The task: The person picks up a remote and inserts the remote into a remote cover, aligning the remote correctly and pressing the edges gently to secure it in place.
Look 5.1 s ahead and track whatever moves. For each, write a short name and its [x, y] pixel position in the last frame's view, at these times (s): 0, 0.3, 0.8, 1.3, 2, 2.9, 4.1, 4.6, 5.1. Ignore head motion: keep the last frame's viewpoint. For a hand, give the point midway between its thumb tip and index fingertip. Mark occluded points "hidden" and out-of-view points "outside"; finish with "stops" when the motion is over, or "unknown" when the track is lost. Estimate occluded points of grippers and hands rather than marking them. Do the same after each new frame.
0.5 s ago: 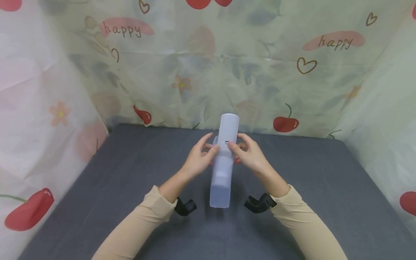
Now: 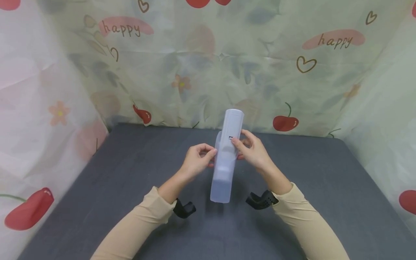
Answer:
white remote control: [229, 142] [227, 143] [225, 146] [223, 148] [222, 149] [217, 151] [219, 153] stops
translucent silicone remote cover: [224, 171] [222, 173] [221, 176] [218, 177] [222, 177] [222, 178] [221, 181] [221, 181] [219, 179]
left hand: [216, 151] [215, 151] [214, 151] [213, 150] [214, 133] [211, 135] [215, 136] stops
right hand: [232, 134] [230, 136] [228, 139] [227, 141] [226, 141] [228, 157] [228, 154] [229, 154] [225, 148]

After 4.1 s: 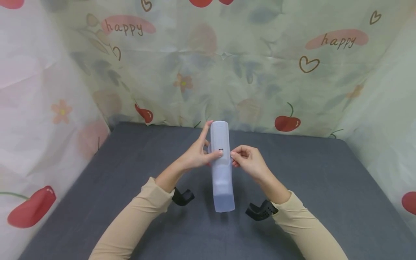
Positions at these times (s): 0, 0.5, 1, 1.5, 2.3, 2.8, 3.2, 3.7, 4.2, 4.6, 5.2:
white remote control: [221, 153] [222, 154] [220, 154] [223, 154] [228, 149] [227, 151] [226, 152] [227, 150] [225, 150] [223, 161] [226, 160]
translucent silicone remote cover: [222, 181] [223, 181] [220, 179] [222, 178] [225, 174] [225, 176] [225, 177] [223, 170] [222, 159] [224, 147] [229, 144]
left hand: [217, 136] [217, 137] [217, 136] [217, 137] [217, 151] [216, 150] [217, 150] [216, 149] [215, 147] [215, 150] [220, 156]
right hand: [230, 154] [231, 154] [227, 148] [227, 143] [232, 139] [230, 141] [230, 142] [232, 141] [229, 152] [229, 162] [235, 145]

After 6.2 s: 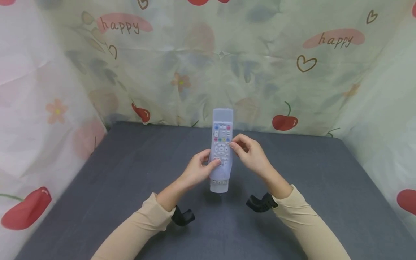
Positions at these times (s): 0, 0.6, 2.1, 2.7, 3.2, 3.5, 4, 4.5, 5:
white remote control: [221, 157] [219, 156] [223, 158] [223, 156] [223, 158] [224, 159] [224, 160] [225, 155] [227, 148]
translucent silicone remote cover: [222, 144] [221, 142] [224, 145] [223, 144] [224, 146] [225, 147] [226, 147] [226, 144] [229, 137]
left hand: [220, 155] [218, 152] [215, 141] [214, 142] [217, 143] [218, 144] [218, 146] [220, 148] [223, 150]
right hand: [230, 145] [229, 145] [229, 142] [228, 141] [230, 143] [231, 143] [231, 145] [232, 140] [235, 136]

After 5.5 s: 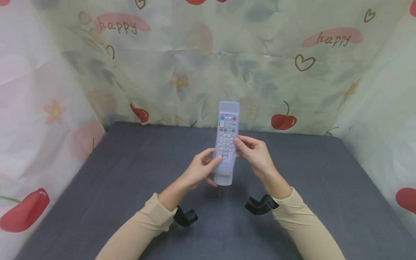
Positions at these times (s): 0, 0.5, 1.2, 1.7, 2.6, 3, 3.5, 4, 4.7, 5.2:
white remote control: [226, 148] [225, 149] [224, 149] [224, 144] [219, 149] [218, 149] [221, 149] [221, 148] [220, 146] [217, 147]
translucent silicone remote cover: [227, 137] [225, 139] [224, 140] [224, 136] [218, 141] [219, 141] [221, 141] [222, 141] [219, 139] [217, 140]
left hand: [222, 154] [219, 150] [218, 150] [217, 146] [211, 143] [210, 143] [213, 144] [213, 147] [216, 140] [217, 143]
right hand: [233, 138] [233, 141] [231, 143] [229, 139] [220, 151] [221, 151] [222, 151] stops

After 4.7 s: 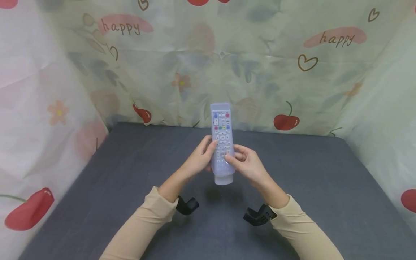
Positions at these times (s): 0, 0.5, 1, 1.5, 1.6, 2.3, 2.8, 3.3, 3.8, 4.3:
white remote control: [222, 147] [220, 147] [224, 153] [224, 155] stops
translucent silicone remote cover: [222, 139] [219, 141] [224, 146] [224, 148] [225, 149] stops
left hand: [218, 140] [219, 143] [222, 148] [223, 150] [223, 150] [222, 150] [221, 150] [223, 152] [216, 138] [216, 144]
right hand: [224, 151] [227, 150] [231, 140] [233, 144] [233, 145] [231, 149] [231, 150] [228, 144] stops

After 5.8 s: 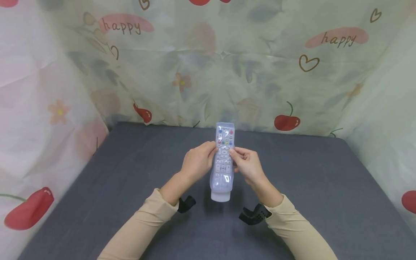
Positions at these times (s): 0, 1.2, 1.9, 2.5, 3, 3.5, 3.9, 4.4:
white remote control: [223, 162] [224, 155] [226, 154] [224, 155] [224, 154] [223, 154] [222, 153] [224, 150]
translucent silicone remote cover: [224, 157] [224, 150] [226, 149] [224, 150] [224, 150] [223, 150] [222, 148] [224, 146]
left hand: [216, 151] [220, 143] [225, 152] [224, 157] [224, 155] stops

